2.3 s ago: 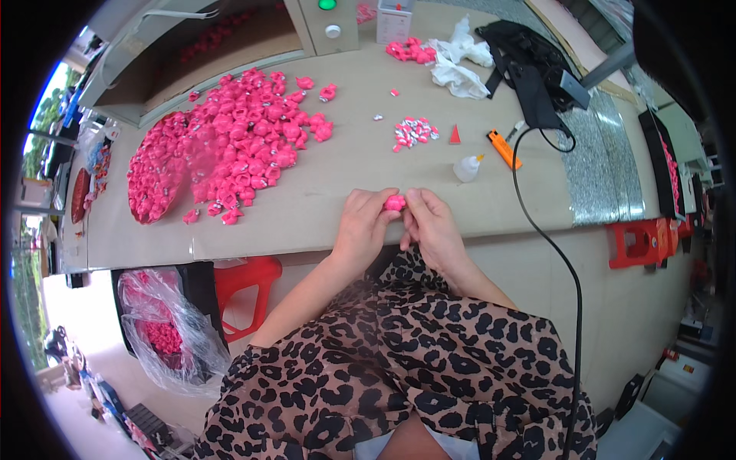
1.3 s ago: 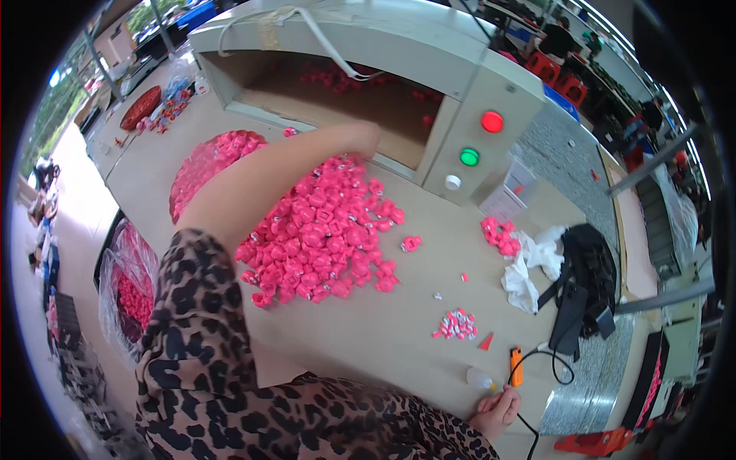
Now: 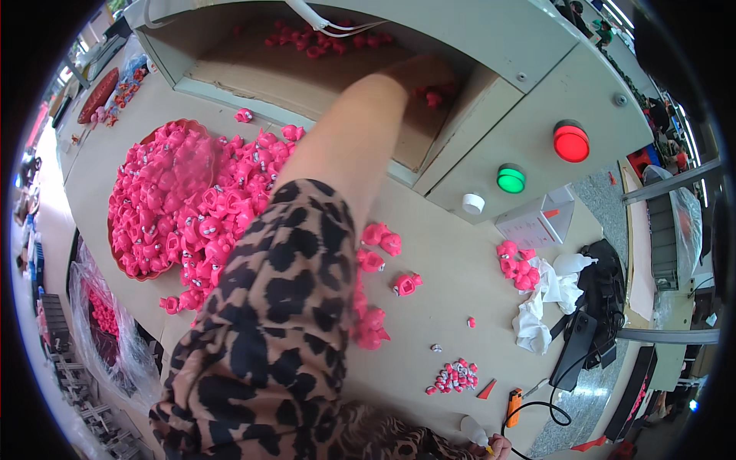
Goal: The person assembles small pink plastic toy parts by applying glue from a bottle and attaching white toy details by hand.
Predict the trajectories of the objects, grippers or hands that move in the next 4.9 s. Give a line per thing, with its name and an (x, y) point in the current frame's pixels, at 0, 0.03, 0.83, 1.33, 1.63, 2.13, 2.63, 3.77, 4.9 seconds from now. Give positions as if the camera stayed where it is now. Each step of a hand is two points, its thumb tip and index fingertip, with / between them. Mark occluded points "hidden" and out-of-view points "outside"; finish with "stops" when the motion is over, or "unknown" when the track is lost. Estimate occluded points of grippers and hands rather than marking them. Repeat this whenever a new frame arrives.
handful of pink toy parts: (434, 93) (434, 91) (407, 118) (365, 162) (402, 377) (414, 384) stops
glue bottle with yellow nozzle: (474, 431) (474, 431) (474, 431) (474, 431) (474, 431) (474, 431) (476, 433) (455, 453) (447, 456)
left hand: (459, 79)/(459, 71) (452, 75)/(453, 67) (447, 121)/(443, 104) (377, 183)/(366, 170) (397, 375)/(405, 365) (356, 370)/(363, 342) (385, 394)/(391, 378) (397, 399)/(396, 393) unknown
right hand: (497, 437)/(493, 439) (497, 437)/(493, 439) (489, 446)/(482, 443) (497, 444)/(493, 441) (495, 441)/(488, 437) (482, 429)/(495, 419) (467, 421)/(485, 409) (458, 438)/(465, 425) (444, 440)/(455, 431)

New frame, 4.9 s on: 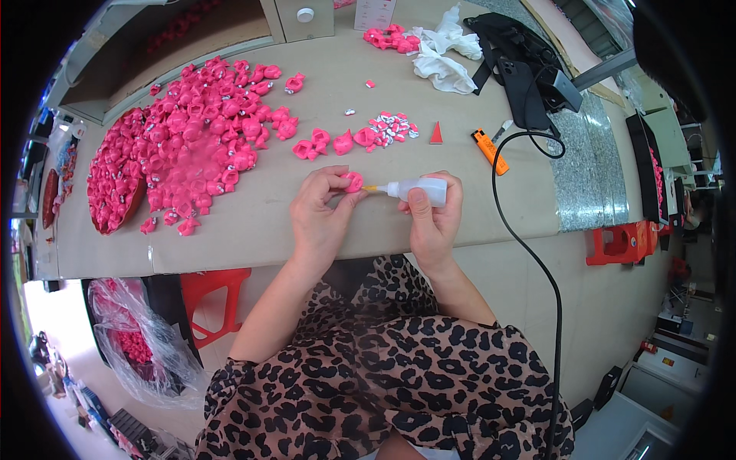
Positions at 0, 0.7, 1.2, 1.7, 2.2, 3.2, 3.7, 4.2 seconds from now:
pink plastic toy head: hidden (353, 182) (353, 183) (356, 181) (361, 193) stops
glue bottle with yellow nozzle: (419, 191) (418, 190) (423, 185) (433, 172) (430, 174) (428, 177) (427, 180) hidden
right hand: (416, 191)/(426, 183) (416, 193)/(425, 181) (423, 185)/(431, 176) (446, 165)/(439, 165) (436, 169)/(434, 164) (429, 173)/(432, 167) (428, 176)/(433, 169) unknown

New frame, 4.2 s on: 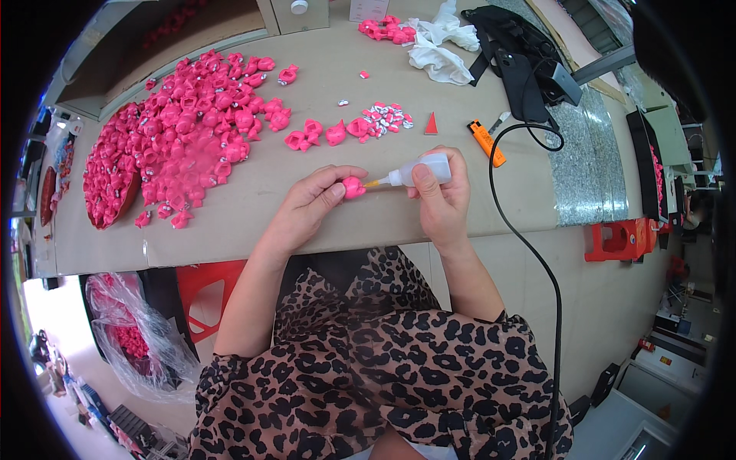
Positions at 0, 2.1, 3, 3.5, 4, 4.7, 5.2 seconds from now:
glue bottle with yellow nozzle: hidden (423, 177) (416, 186) (423, 177) (430, 167) (461, 158) (462, 159)
left hand: (348, 189)/(364, 178) (348, 188)/(357, 174) (350, 198)/(339, 186) unknown

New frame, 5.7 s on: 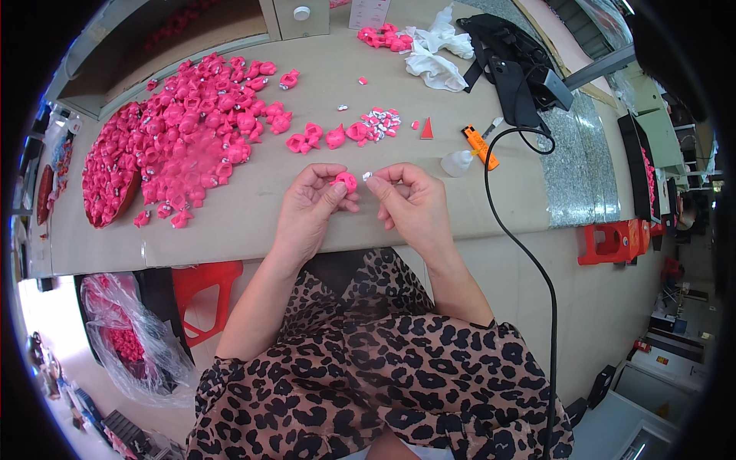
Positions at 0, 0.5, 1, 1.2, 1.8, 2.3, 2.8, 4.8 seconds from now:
pink plastic toy head: (345, 183) (347, 186) (352, 191) (345, 188) (349, 192) (362, 191) stops
small white toy eye piece: (367, 176) (361, 181) (362, 189) (354, 187) (357, 192) (365, 193) (364, 194) hidden
left hand: (344, 185)/(345, 171) (348, 188)/(347, 176) (353, 193)/(352, 182) (347, 191)/(347, 179) (350, 192)/(354, 183) (360, 184)/(379, 180) (359, 181)/(376, 193) (377, 183)/(377, 192)
right hand: (375, 180)/(376, 183) (369, 190)/(372, 191) (370, 194)/(375, 196) (372, 185)/(369, 189) (366, 183)/(357, 193) (378, 182)/(368, 193) (375, 183)/(365, 193) (382, 180)/(371, 194)

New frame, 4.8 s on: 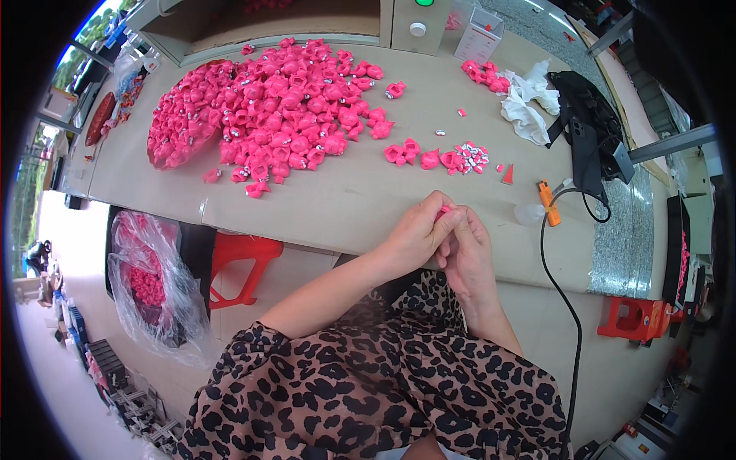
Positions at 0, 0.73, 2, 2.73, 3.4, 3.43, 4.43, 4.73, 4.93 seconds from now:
pink plastic toy head: (443, 213) (443, 212) (439, 213) (440, 213) (442, 215) (442, 215) (444, 228) (442, 225) (442, 223)
small white toy eye piece: hidden hidden hidden (447, 212) (448, 217) (448, 217) (448, 225) stops
left hand: (459, 213)/(454, 220) (462, 215)/(453, 219) (454, 212)/(450, 219) (436, 208)/(450, 204) (435, 224)/(455, 202) (435, 225)/(455, 203) (433, 230)/(457, 214) stops
right hand: (464, 211)/(450, 220) (463, 211)/(449, 219) (459, 210)/(444, 220) (473, 207)/(459, 217) (464, 215)/(451, 219) (464, 216)/(451, 220) (456, 233)/(451, 232) stops

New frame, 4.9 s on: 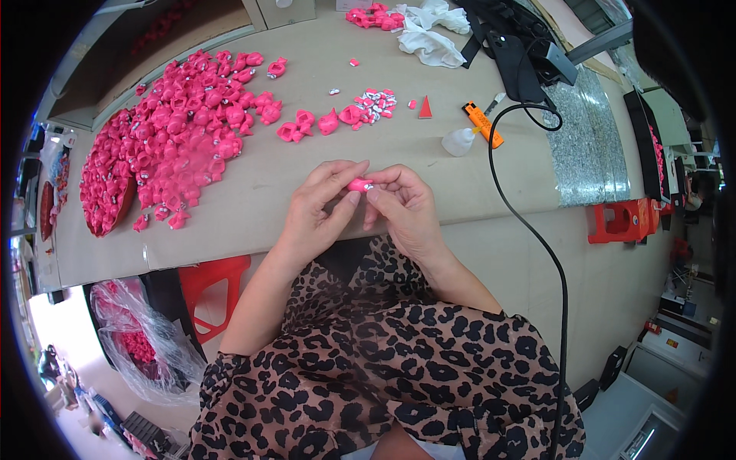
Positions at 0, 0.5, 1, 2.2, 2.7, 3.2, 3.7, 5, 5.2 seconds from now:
glue bottle with yellow nozzle: (459, 141) (459, 141) (459, 141) (459, 141) (459, 141) (459, 141) (462, 142) (407, 168) (406, 169)
pink plastic toy head: (286, 131) (286, 131) (286, 131) (286, 131) (286, 131) (286, 131) (287, 132) (340, 159) (341, 159)
left hand: (357, 197)/(368, 167) (357, 198)/(370, 172) (357, 197)/(371, 173) (350, 180)/(367, 176) (369, 196)/(372, 171) (150, 113)/(141, 104) (303, 146)/(284, 127) (350, 169)/(338, 158) (349, 170)/(338, 159)
right hand: (375, 191)/(371, 180) (372, 192)/(373, 185) (372, 191)/(373, 184) (370, 202)/(372, 195) (389, 189)/(382, 185) (474, 173)/(486, 166) (454, 151)/(476, 134) (408, 173)/(416, 159) (409, 173)/(417, 158)

